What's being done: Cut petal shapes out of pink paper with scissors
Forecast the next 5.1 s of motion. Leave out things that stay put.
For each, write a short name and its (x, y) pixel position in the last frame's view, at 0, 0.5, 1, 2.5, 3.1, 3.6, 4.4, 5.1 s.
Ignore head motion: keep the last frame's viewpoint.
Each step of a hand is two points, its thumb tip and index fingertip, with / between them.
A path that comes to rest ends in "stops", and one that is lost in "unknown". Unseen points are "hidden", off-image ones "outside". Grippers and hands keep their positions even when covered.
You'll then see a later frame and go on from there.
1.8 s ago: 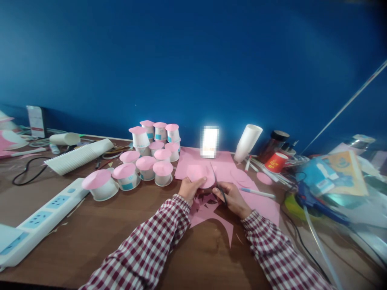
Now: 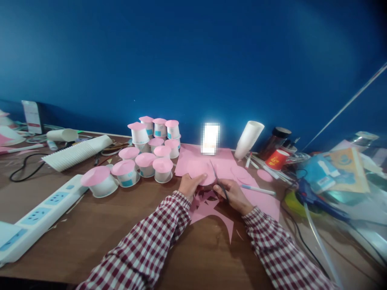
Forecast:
black-handled scissors: (218, 181) (218, 181) (221, 179) (222, 178) (221, 177) (217, 190) (213, 192) (218, 177)
left hand: (210, 174)/(206, 173) (208, 172)/(204, 172) (205, 171)/(202, 173) (207, 176)/(206, 179) (207, 176)/(205, 178) (208, 178)/(209, 178) (205, 176)/(204, 181) (201, 171)/(203, 172)
right hand: (214, 186)/(214, 191) (214, 186)/(215, 192) (216, 182)/(215, 184) (219, 179)/(222, 182) (218, 179)/(224, 183) (211, 189)/(217, 189) (215, 194)/(212, 192) (215, 181)/(214, 175)

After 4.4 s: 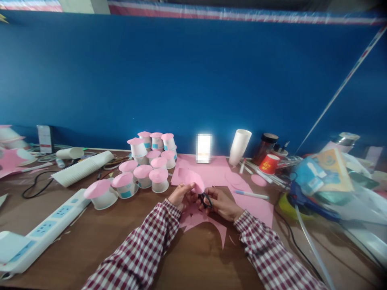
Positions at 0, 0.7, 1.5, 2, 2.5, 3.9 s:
black-handled scissors: (204, 198) (209, 184) (214, 179) (208, 184) (209, 184) (209, 187)
rounded pink paper piece: (193, 180) (191, 178) (175, 169) (183, 173) (185, 175) (195, 174)
left hand: (196, 184)/(196, 189) (193, 179)/(195, 181) (179, 171)/(177, 172) (187, 177)/(187, 178) (187, 177)/(185, 179) (199, 176)/(198, 179)
right hand: (204, 200)/(204, 198) (206, 188)/(206, 182) (214, 185)/(214, 177) (210, 189)/(208, 182) stops

